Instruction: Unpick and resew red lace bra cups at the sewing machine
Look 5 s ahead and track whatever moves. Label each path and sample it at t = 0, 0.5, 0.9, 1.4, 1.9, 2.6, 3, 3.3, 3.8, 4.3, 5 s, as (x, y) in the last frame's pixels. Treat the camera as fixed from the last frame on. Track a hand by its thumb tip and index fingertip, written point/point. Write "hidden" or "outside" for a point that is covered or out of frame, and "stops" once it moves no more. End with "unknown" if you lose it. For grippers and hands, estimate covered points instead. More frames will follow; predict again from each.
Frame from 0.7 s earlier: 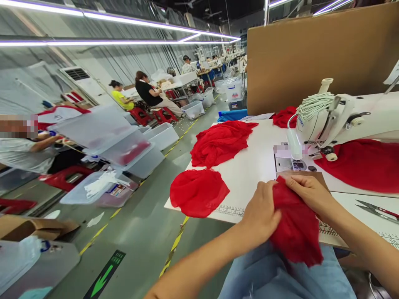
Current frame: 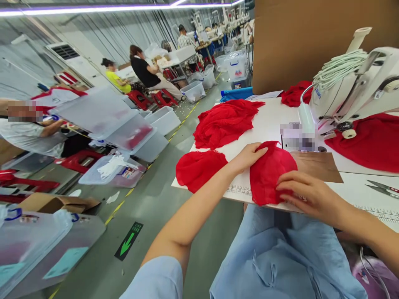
red lace bra cup piece: (199, 169) (199, 169) (199, 169) (191, 164) (266, 170) (283, 168) (274, 168) (272, 167) (276, 162) stops
red lace bra cup piece: (272, 174) (272, 163) (235, 226) (216, 191) (210, 182) (219, 186) (218, 185) (214, 183) (210, 178) (204, 189) (208, 190)
left hand: (270, 148)/(271, 150) (257, 184)/(256, 188) (228, 196)/(217, 211) (219, 174)/(212, 184) (214, 171)/(203, 180) (227, 167)/(230, 169) (223, 169)/(226, 170) (222, 170)/(230, 170) (216, 172)/(212, 179) (205, 203)/(205, 205) (208, 203)/(210, 206)
right hand: (284, 189)/(275, 187) (276, 184)/(274, 186) (245, 191)/(248, 202) (207, 147)/(205, 151) (290, 161)/(281, 159) (251, 175)/(253, 173) (254, 169)/(251, 171) (253, 167)/(250, 171) (256, 172)/(248, 167) (235, 163)/(233, 160) (224, 170)/(228, 166)

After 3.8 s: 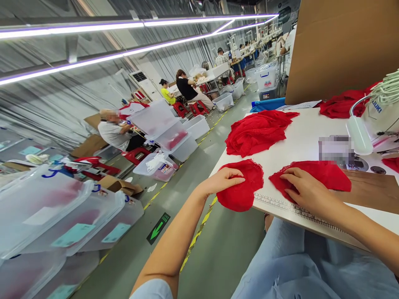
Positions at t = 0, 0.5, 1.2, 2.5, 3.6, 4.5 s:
red lace bra cup piece: (241, 185) (235, 194) (239, 196) (251, 197) (300, 211) outside
left hand: (247, 180)/(242, 186) (237, 208)/(235, 211) (240, 209)/(239, 212) (261, 177)/(264, 180) (301, 193)/(306, 200) outside
right hand: (287, 186)/(278, 179) (264, 173)/(262, 170) (256, 179)/(259, 175) (299, 173)/(290, 171) (314, 181)/(312, 189) unknown

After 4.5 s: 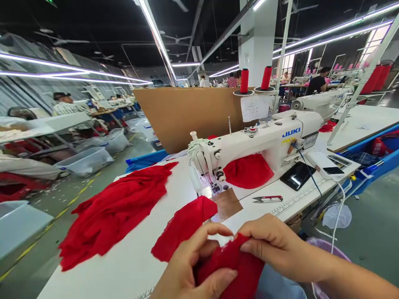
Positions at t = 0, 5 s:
left hand: (232, 266)/(230, 244) (221, 221)/(225, 208)

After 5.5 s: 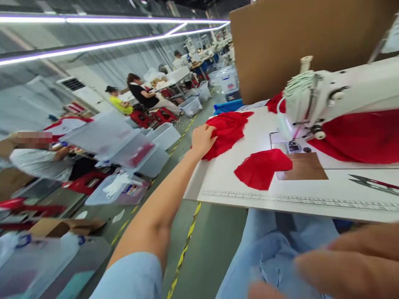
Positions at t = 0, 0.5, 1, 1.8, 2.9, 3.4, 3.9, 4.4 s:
red lace bra cup piece: (262, 168) (252, 168) (211, 168) (207, 170) stops
red lace bra cup piece: hidden hidden hidden hidden (223, 139) (266, 180) (264, 184) (271, 170)
left hand: (214, 134)/(214, 130) (216, 133)/(218, 130) (215, 125)/(219, 126) (210, 120)/(216, 118) (226, 106)/(227, 107) (246, 175)/(245, 170) (267, 157)/(263, 163) (251, 140)/(243, 147)

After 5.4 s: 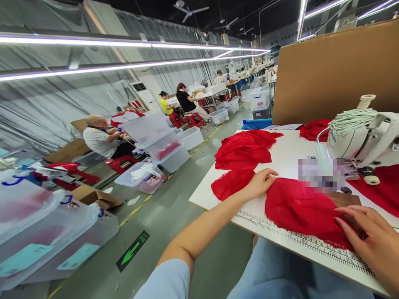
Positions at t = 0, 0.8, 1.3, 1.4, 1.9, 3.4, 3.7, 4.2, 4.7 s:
red lace bra cup piece: (231, 184) (231, 184) (231, 184) (231, 184) (231, 184) (266, 206) (256, 204) (246, 196) (245, 195)
red lace bra cup piece: (304, 211) (300, 209) (300, 208) (300, 210) (300, 213) (379, 278) (353, 261) (357, 263) (344, 246)
left hand: (274, 178)/(278, 178) (271, 179)/(270, 177) (273, 182)/(273, 178) (275, 186)/(277, 184) (222, 175)/(221, 173) (250, 228)/(254, 224) (251, 194)/(253, 199) (234, 167)/(239, 175) (233, 168)/(233, 176)
right hand: (338, 220)/(335, 211) (358, 223)/(348, 214) (376, 221)/(371, 216) (364, 224)/(358, 220) (340, 242)/(331, 232) (364, 239)/(339, 230) (337, 213)/(317, 205) (335, 209)/(323, 204) (334, 205)/(324, 198)

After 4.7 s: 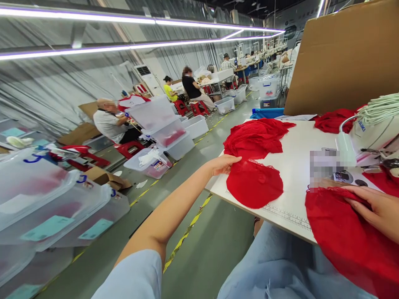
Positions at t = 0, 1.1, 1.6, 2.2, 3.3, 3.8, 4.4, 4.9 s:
red lace bra cup piece: (254, 184) (256, 188) (232, 175) stops
red lace bra cup piece: (352, 237) hidden (325, 228) (304, 203) (278, 176) (275, 168) (272, 160) (272, 160)
left hand: (243, 157)/(243, 164) (268, 189)/(273, 186) (260, 179)/(267, 177) (237, 173)/(242, 172) (253, 142)/(253, 128) (259, 139)/(256, 129) (263, 135)/(264, 138) (261, 123)/(261, 126)

